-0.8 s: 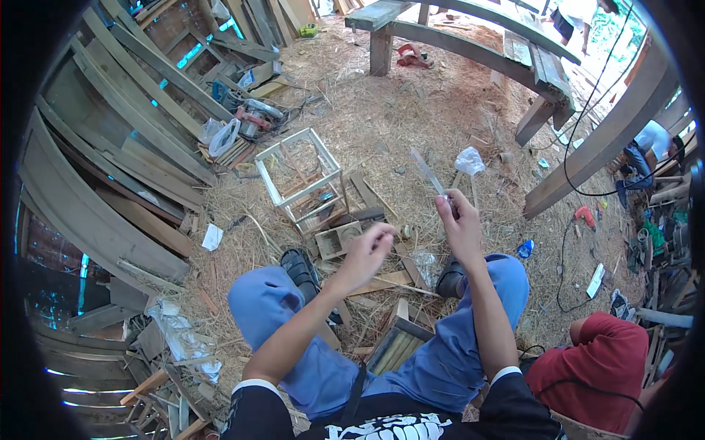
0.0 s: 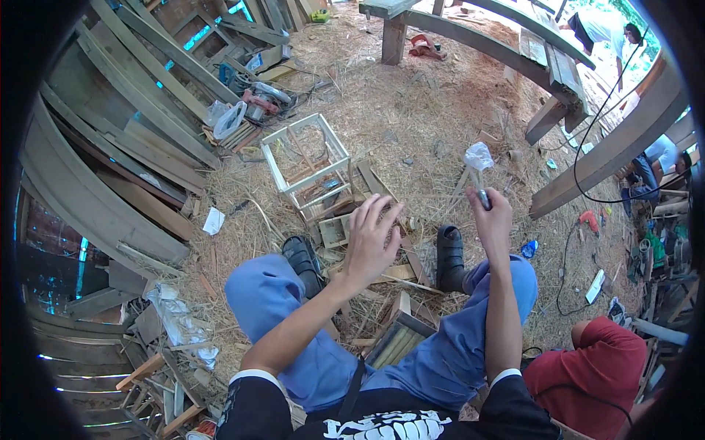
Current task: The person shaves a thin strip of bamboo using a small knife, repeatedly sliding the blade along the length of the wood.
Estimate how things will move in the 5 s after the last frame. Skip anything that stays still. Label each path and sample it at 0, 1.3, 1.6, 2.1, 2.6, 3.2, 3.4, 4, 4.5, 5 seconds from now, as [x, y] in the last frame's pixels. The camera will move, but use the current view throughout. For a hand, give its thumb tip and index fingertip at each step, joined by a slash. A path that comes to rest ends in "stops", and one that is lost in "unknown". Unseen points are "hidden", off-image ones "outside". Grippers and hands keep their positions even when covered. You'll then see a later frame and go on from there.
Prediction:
small knife: [479, 187] [396, 202] [392, 205] [430, 174] [388, 213] [417, 177] [398, 183] [307, 239] [267, 213] [230, 262]
thin bamboo strip: [427, 197] [406, 136] [429, 137] [440, 147] [424, 145] [435, 142] [430, 148] [293, 198] [251, 204] [222, 232]
left hand: [395, 229]/[399, 208] [384, 201]/[390, 197] [396, 208]/[402, 188] [394, 221]/[405, 205] [384, 220]/[396, 204] [395, 218]/[405, 201] [385, 219]/[395, 202] [295, 259]/[302, 240] [252, 262]/[259, 248] [233, 287]/[237, 272]
right hand: [465, 191]/[474, 202] [409, 204]/[400, 207] [411, 212]/[416, 213] [430, 197]/[439, 198] [412, 211]/[420, 209] [428, 194]/[436, 194] [416, 196]/[422, 190] [332, 238]/[339, 231] [277, 238]/[282, 234] [243, 262]/[253, 259]

